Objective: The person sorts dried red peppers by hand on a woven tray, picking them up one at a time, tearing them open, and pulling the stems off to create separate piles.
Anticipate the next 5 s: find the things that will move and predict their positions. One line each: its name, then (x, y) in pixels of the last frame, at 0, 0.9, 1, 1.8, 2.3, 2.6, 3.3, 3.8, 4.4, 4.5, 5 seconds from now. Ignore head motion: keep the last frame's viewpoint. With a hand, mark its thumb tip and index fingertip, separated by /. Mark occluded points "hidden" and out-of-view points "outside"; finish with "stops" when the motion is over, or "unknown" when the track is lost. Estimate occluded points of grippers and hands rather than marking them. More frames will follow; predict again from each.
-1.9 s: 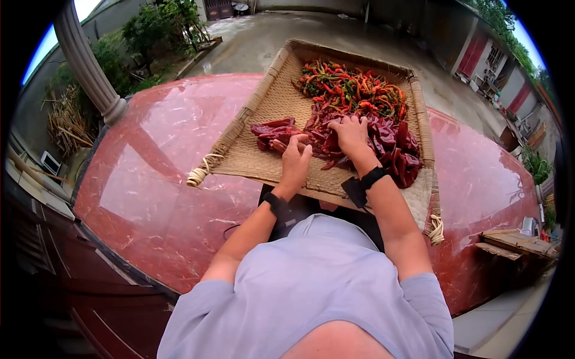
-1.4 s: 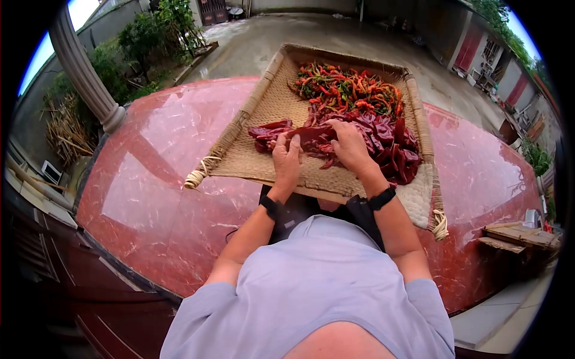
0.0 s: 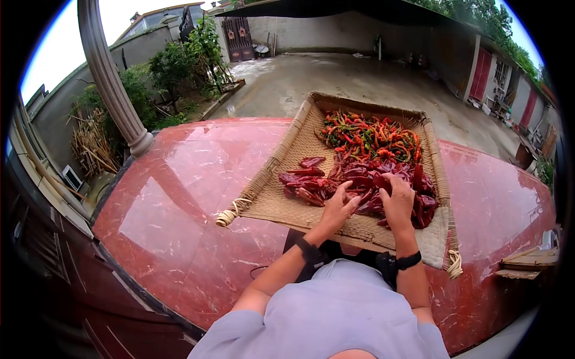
dried red pepper: hidden (393, 191) (394, 191) (355, 193) (312, 170) (308, 172) hidden hidden hidden hidden hidden
dried red pepper: hidden hidden hidden hidden hidden hidden (391, 194) (403, 180) (358, 196) (358, 198) (316, 171)
left hand: (358, 197)/(352, 183) (349, 198)/(346, 182) (350, 199)/(348, 184) (348, 191)/(348, 190) (323, 175)/(294, 163) (354, 201)/(352, 186) (353, 204)/(354, 195) (356, 203)/(357, 197) (357, 200)/(357, 189) (355, 198)/(357, 190) (324, 169)/(311, 158)
right hand: (383, 191)/(385, 176) (397, 196)/(398, 187) (400, 192)/(401, 184) (373, 194)/(370, 188) (391, 191)/(395, 181) (386, 192)/(391, 185) (394, 197)/(393, 189) (407, 185)/(408, 181) (364, 201)/(364, 198) (369, 198)/(367, 195) (385, 198)/(381, 185)

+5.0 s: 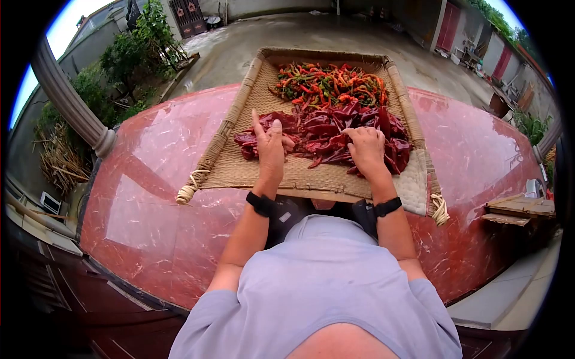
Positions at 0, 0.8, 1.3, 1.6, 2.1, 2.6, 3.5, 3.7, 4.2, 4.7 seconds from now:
dried red pepper: hidden (323, 132) (262, 124) (266, 122) (266, 122) (266, 122) hidden hidden hidden hidden
dried red pepper: hidden hidden (341, 156) (338, 155) (323, 142) (270, 130) hidden hidden hidden hidden
dried red pepper: hidden hidden hidden hidden hidden (379, 159) (263, 126) (266, 128) (266, 128) hidden
dried red pepper: hidden hidden hidden hidden hidden hidden (362, 164) (360, 166) (312, 136) (268, 128)
left hand: (277, 121)/(262, 112) (316, 152)/(308, 132) (273, 123)/(251, 121) (288, 134)/(269, 118) (321, 137)/(320, 145) (304, 138)/(289, 122) (273, 126)/(248, 123) (295, 137)/(289, 127) (316, 136)/(313, 139) (308, 142)/(301, 128)
right hand: (352, 144)/(345, 130) (345, 138)/(342, 133) (350, 159)/(349, 149) (349, 160)/(346, 152) (341, 146)/(339, 143) (390, 161)/(388, 152) (378, 162)/(376, 152) (376, 162)/(375, 154) (349, 150)/(351, 142) (355, 146)/(355, 142)

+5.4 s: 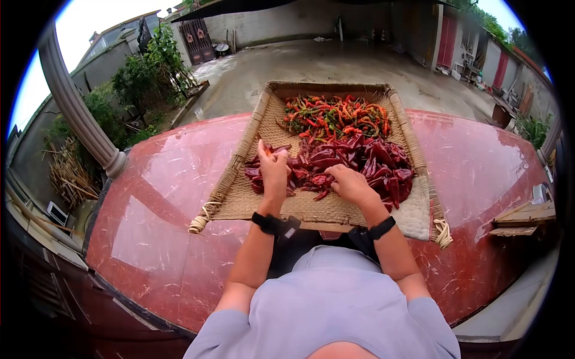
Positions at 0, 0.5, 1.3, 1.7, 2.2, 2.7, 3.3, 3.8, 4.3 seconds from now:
dried red pepper: (327, 179) (330, 165) (279, 155) (273, 162) hidden hidden hidden hidden hidden
dried red pepper: hidden hidden hidden (347, 149) (316, 165) (282, 142) stops
dried red pepper: hidden hidden hidden hidden (331, 178) (327, 176) (281, 158) hidden hidden
dried red pepper: hidden hidden hidden hidden hidden hidden (322, 157) (327, 153) (276, 148)
left hand: (284, 152)/(262, 142) (331, 182)/(329, 170) (294, 158)/(287, 150) (320, 180)/(322, 175) (307, 164)/(308, 172) (317, 169)/(310, 160) (297, 162)/(277, 147) (321, 171)/(318, 165) (285, 149)/(267, 140)
right hand: (335, 184)/(328, 172) (335, 165)/(333, 160) (342, 162)/(339, 144) (351, 149)/(351, 143) (337, 165)/(333, 159) (339, 166)/(338, 161) (332, 167)/(329, 159) (332, 153)/(329, 152) (326, 154)/(321, 141)

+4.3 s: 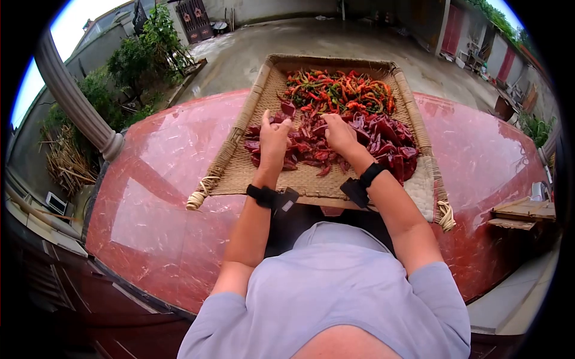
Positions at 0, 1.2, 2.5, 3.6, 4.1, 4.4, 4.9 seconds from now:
dried red pepper: (322, 129) (283, 111) hidden hidden hidden hidden hidden
dried red pepper: hidden hidden hidden (318, 142) (287, 127) stops
left hand: (288, 120)/(269, 111) (281, 114)/(253, 116) (321, 141)/(314, 136) (312, 135)/(307, 135) (283, 131)/(273, 124) (307, 143)/(307, 135) (316, 145)/(313, 140)
right hand: (329, 127)/(324, 115) (359, 134)/(362, 126) (334, 146)/(330, 139) (344, 134)/(343, 129) (344, 139)/(334, 137) (346, 137)/(339, 132) (339, 124)/(344, 120)

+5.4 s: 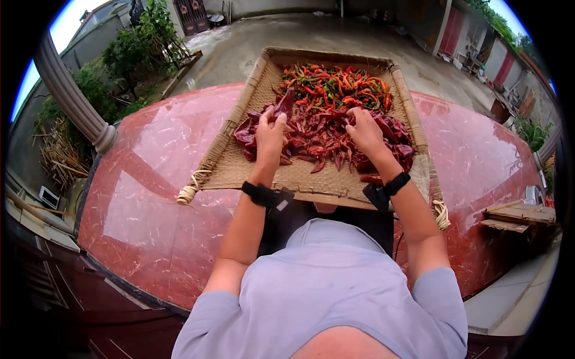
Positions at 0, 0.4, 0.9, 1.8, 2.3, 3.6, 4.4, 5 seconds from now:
dried red pepper: hidden hidden (336, 113) (327, 125) (279, 112) hidden hidden hidden
dried red pepper: hidden hidden hidden (340, 140) (341, 137) (329, 143) (269, 126) (267, 126)
left hand: (283, 113)/(274, 110) (313, 144)/(309, 136) (316, 149)/(315, 144) (321, 137)/(319, 133) (289, 114)/(275, 108) (323, 146)/(320, 140) (279, 132)/(254, 119) (296, 136)/(283, 123)
right hand: (348, 127)/(351, 114) (343, 124)/(338, 110) (344, 117)/(335, 111) (336, 126)/(336, 122) (345, 130)/(342, 122) (347, 136)/(336, 133) (339, 131)/(340, 131) (340, 117)/(346, 115)

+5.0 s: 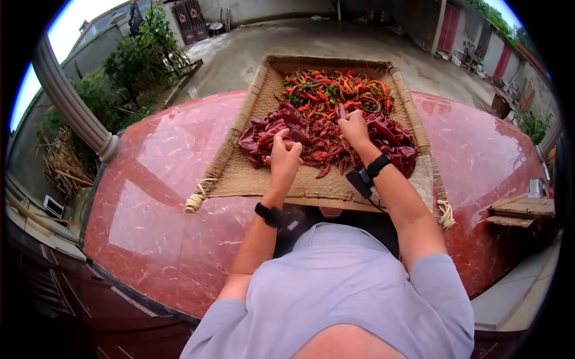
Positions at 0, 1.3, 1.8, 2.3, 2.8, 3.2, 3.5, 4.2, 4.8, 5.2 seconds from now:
dried red pepper: hidden hidden hidden hidden hidden (357, 127) (306, 100) (305, 114) stops
left hand: (300, 143)/(287, 130) (346, 152)/(344, 146) (362, 150)/(355, 143) (352, 139)/(348, 135) (352, 130)/(349, 124) (352, 130)/(348, 128) (303, 108)/(299, 103) (352, 114)/(348, 118) (275, 111)/(269, 105) (318, 133)/(317, 128)

